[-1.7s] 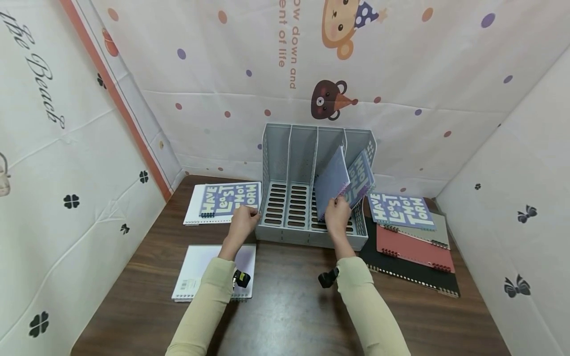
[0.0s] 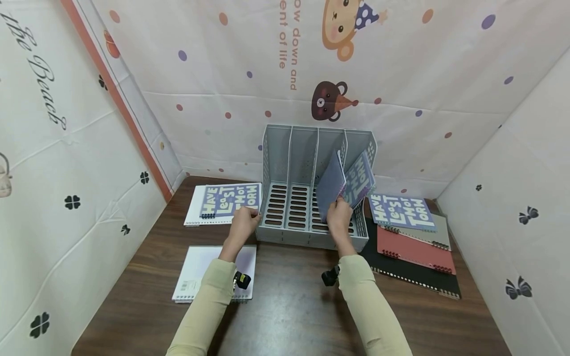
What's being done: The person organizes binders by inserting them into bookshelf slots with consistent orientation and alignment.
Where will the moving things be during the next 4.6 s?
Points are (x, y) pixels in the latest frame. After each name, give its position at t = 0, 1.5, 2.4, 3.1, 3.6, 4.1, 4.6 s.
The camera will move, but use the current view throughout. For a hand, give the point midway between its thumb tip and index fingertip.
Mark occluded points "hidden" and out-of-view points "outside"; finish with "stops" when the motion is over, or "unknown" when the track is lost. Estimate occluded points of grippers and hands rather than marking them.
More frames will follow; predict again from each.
translucent white-lavender spiral notebook: (212, 271) (212, 271) (212, 271) (218, 269) (219, 258) (225, 253) (226, 253)
left hand: (262, 217) (249, 228) (203, 290) (199, 291) (204, 283) (212, 281) (222, 283)
right hand: (335, 204) (324, 217) (269, 269) (262, 270) (257, 272) (239, 269) (228, 265)

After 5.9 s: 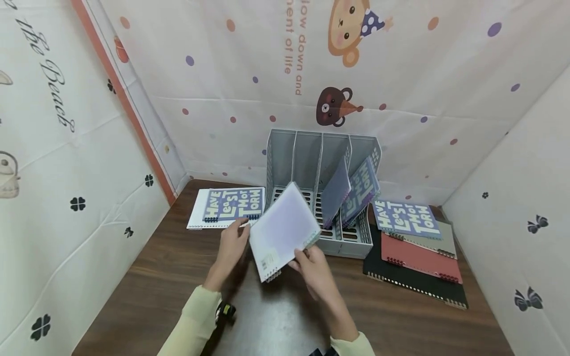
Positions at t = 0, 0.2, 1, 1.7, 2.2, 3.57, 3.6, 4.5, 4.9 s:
translucent white-lavender spiral notebook: (284, 231) (295, 229) (341, 217) (355, 202) (353, 197) (332, 189) stops
left hand: (250, 224) (262, 216) (263, 224) (261, 225) (264, 223) stops
right hand: (295, 245) (307, 243) (352, 234) (365, 219) (362, 212) (343, 198) (343, 198) (332, 212) (331, 214)

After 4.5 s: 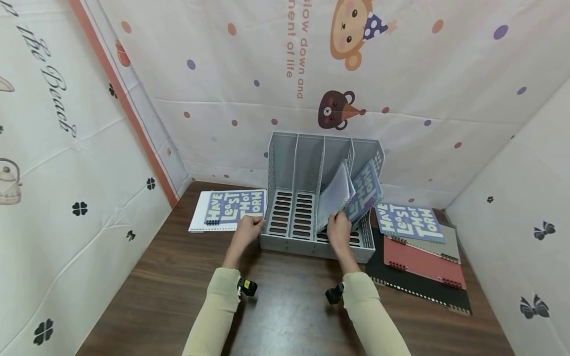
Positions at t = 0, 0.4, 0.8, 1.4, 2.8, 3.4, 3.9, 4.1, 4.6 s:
left hand: (266, 224) (267, 224) (266, 225) (262, 228) (265, 226) (325, 268) (379, 286) (386, 281) (389, 285)
right hand: (334, 216) (333, 217) (336, 211) (333, 213) (358, 248) (402, 290) (431, 305) (435, 309) (433, 310)

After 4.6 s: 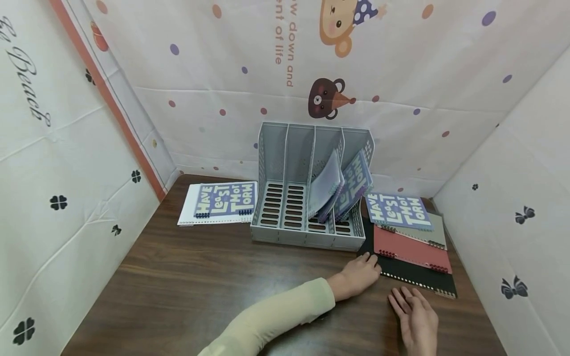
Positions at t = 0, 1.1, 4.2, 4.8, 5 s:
large black spiral notebook: (403, 268) (409, 278) hidden (343, 210) (337, 202)
left hand: (378, 273) (380, 287) (255, 222) stops

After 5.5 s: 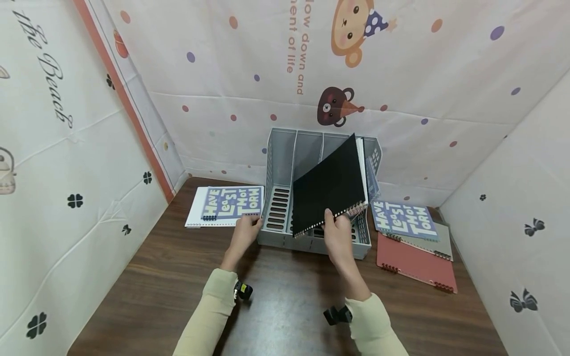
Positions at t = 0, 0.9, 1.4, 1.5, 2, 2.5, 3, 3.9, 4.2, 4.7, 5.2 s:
large black spiral notebook: (330, 188) (308, 181) stops
left hand: (260, 226) (263, 223) (263, 224) (263, 224) (262, 225) (263, 225) (262, 226) (265, 214) (283, 223) (334, 262) (379, 286)
right hand: (327, 210) (309, 202) (309, 194) (309, 194) (307, 193) (310, 192) (311, 202) (354, 238) (378, 254) (400, 284) (406, 291)

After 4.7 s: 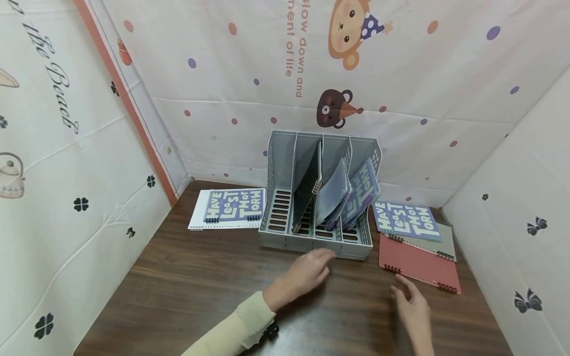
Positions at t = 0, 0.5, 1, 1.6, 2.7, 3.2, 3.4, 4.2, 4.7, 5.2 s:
red spiral notebook: (419, 263) (419, 263) (419, 263) (418, 263) (415, 267) (415, 267) (414, 268) (413, 272) (412, 274) (411, 277)
left hand: (334, 262) (381, 286) (399, 278) (399, 279) (398, 284) (395, 285) (392, 287) (385, 292) (383, 296) (383, 299)
right hand: (401, 285) (408, 292) (409, 293) (413, 295) (412, 295) (414, 294) (414, 295) (415, 294) stops

